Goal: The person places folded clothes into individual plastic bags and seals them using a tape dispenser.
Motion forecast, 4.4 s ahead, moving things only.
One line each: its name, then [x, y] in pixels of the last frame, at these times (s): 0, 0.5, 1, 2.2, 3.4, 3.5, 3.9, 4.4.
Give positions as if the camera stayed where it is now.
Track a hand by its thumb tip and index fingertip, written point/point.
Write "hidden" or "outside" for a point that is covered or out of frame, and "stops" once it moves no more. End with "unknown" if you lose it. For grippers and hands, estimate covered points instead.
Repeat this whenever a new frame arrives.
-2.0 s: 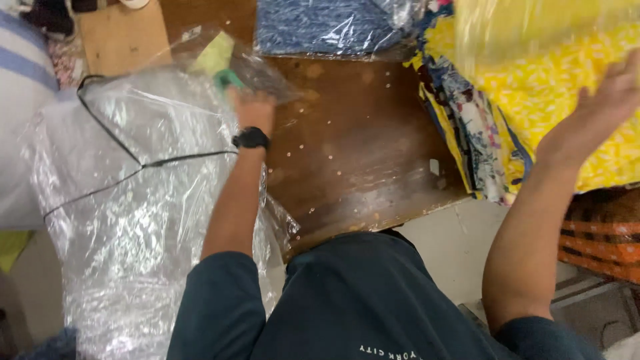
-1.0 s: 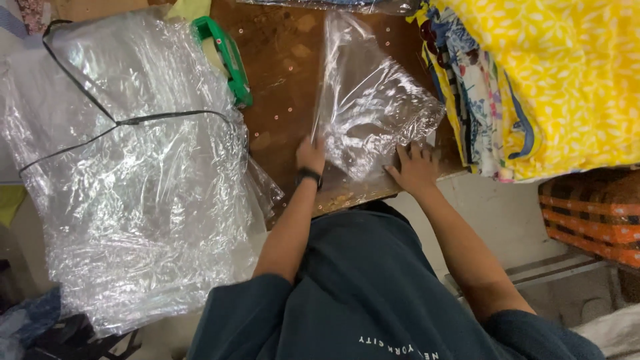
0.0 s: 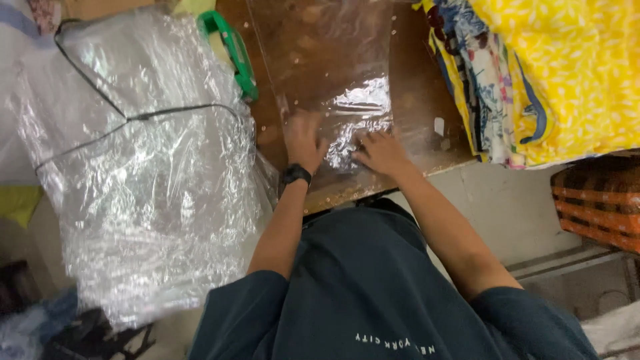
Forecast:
clear plastic bag: [330, 80] [335, 89] [322, 102] [338, 102] [331, 63] [326, 61] [323, 67] [341, 70]
folded yellow leaf-print garment: hidden hidden [587, 56] hidden [381, 154] [390, 162] [345, 99] [333, 60]
loose yellow leaf-print garment: [570, 65] [570, 65] [570, 65] hidden [519, 54] stops
left hand: [320, 135]/[306, 119] [357, 175]/[354, 152] [357, 181]/[349, 157] [372, 183]/[378, 155] [352, 126]/[361, 110] [348, 120]/[354, 102] [340, 147]/[312, 140] [343, 165]/[327, 146]
right hand: [353, 158]/[358, 142] [448, 154]/[464, 133] outside unknown

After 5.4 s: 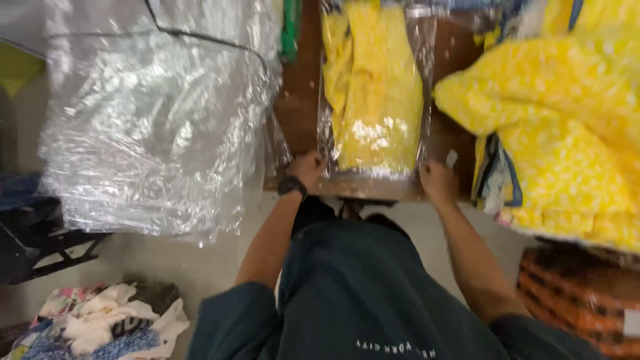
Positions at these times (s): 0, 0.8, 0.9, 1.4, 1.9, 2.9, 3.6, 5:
clear plastic bag: [376, 90] [381, 102] [379, 103] [377, 94] [378, 97] hidden hidden hidden
left hand: [326, 167]/[321, 164] [333, 171]/[334, 165] [331, 170]/[332, 164] [336, 155]/[333, 156] [330, 169]/[329, 164] [404, 197]/[402, 195] [210, 121]/[197, 102] [371, 118]/[385, 100]
right hand: [418, 174]/[424, 173] [294, 51]/[301, 45] [297, 38]/[299, 48] [309, 98]/[306, 100] [371, 164]/[379, 163] outside [307, 166]/[307, 161] [418, 154]/[428, 149]

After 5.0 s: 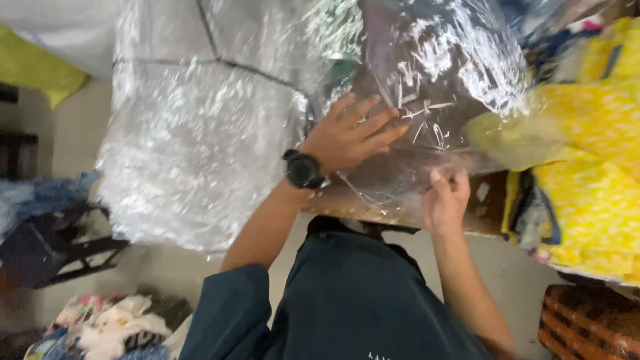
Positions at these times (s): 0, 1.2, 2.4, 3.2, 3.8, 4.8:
clear plastic bag: [440, 100] [395, 94] [402, 102] [406, 94] [410, 113] [410, 110]
left hand: [390, 132]/[403, 116] [370, 137]/[379, 124] [382, 144]/[387, 126] [372, 168]/[380, 163] [378, 163]/[389, 153] [389, 179]/[390, 147]
right hand: [431, 168]/[441, 163] [382, 158]/[386, 150] [398, 205]/[417, 193] [370, 191]/[379, 180] [369, 193]/[373, 183] [367, 197]/[366, 189]

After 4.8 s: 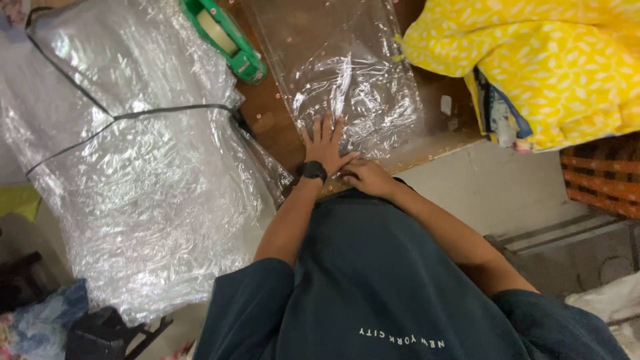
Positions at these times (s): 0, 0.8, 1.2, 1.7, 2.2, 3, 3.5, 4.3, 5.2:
clear plastic bag: [340, 75] [333, 40] [338, 46] [332, 55] [320, 83] [304, 13] [331, 13] [341, 52] [334, 48]
folded yellow leaf-print garment with maroon tag: hidden hidden hidden hidden outside [362, 112] [398, 111] [361, 112] [327, 36]
left hand: [356, 153]/[342, 121] [352, 137]/[341, 101] [357, 141]/[346, 106] [350, 156]/[349, 129] [344, 165]/[352, 149] [355, 142]/[360, 122] [342, 121]/[334, 91] [332, 157]/[324, 138] [331, 161]/[320, 142]
right hand: [343, 182]/[339, 174] [384, 201]/[377, 203] [351, 184]/[359, 179] [492, 154]/[501, 146] outside [438, 155]/[458, 150] [370, 71]/[385, 56] [345, 109]/[350, 90] [360, 130]/[354, 104]

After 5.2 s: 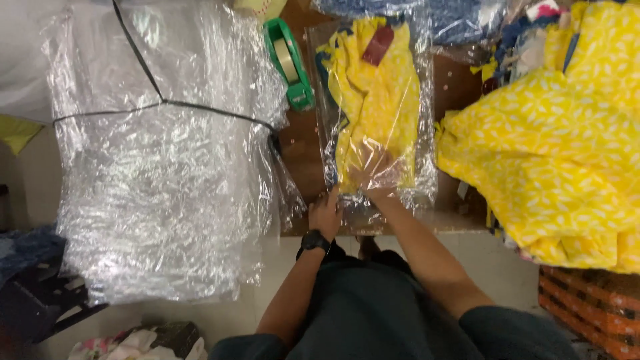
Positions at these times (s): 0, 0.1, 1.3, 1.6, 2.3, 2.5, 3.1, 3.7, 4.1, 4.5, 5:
clear plastic bag: [375, 115] [374, 114] [372, 111] [378, 119] [383, 121] [383, 121] [372, 116] [370, 123] [391, 105] [380, 101] [366, 84]
folded yellow leaf-print garment with maroon tag: [373, 105] [373, 107] [370, 105] [378, 112] [383, 117] [382, 116] [372, 113] [374, 118] [393, 103] [382, 97] [374, 87]
left hand: [340, 206]/[337, 187] [346, 205]/[343, 188] [338, 113]/[331, 105] [350, 89]/[327, 91] [350, 90]/[330, 84] [355, 89]/[333, 82] [346, 94]/[344, 67] [345, 111]/[352, 70] [383, 144]/[369, 109] [386, 177]/[388, 168] [389, 163]/[386, 165]
right hand: [375, 190]/[377, 166] [364, 186]/[372, 162] [349, 108]/[349, 110] [355, 133]/[353, 139] [406, 132]/[403, 135] [400, 117]/[399, 118] [367, 125]/[369, 136] [362, 172]/[364, 179] [454, 280]/[464, 265] [377, 181]/[379, 166] [322, 56]/[330, 50]

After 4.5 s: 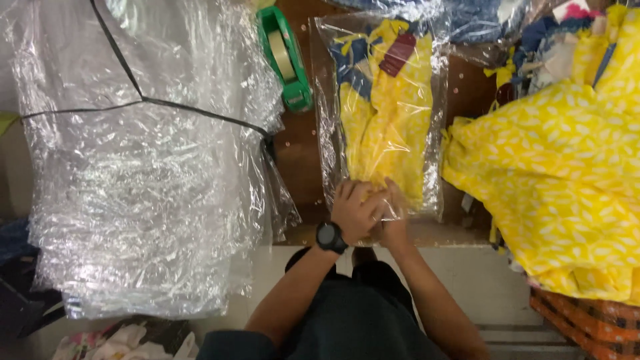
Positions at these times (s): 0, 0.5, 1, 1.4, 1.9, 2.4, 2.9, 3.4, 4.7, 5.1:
clear plastic bag: [382, 118] [368, 102] [366, 119] [367, 140] [369, 148] [368, 176] [365, 175] [365, 182] [299, 223] [369, 254]
folded yellow leaf-print garment with maroon tag: [385, 115] [376, 98] [370, 112] [365, 131] [369, 143] [367, 169] [367, 169] [366, 179] [298, 168] [357, 240]
left hand: [385, 201]/[387, 192] [389, 196]/[386, 195] [384, 213]/[392, 210] [335, 228]/[337, 213] [321, 226]/[318, 209] [318, 268]/[321, 257] [312, 237]/[307, 241] [313, 237]/[307, 239] [255, 231]/[281, 191] outside
right hand: [375, 201]/[377, 185] [322, 63]/[331, 57] [351, 118]/[363, 102] [342, 208]/[338, 189] [365, 228]/[370, 205] [411, 285]/[402, 276] [404, 245]/[409, 244] [377, 278]/[383, 248] [366, 260]/[378, 238] [378, 194]/[381, 194]

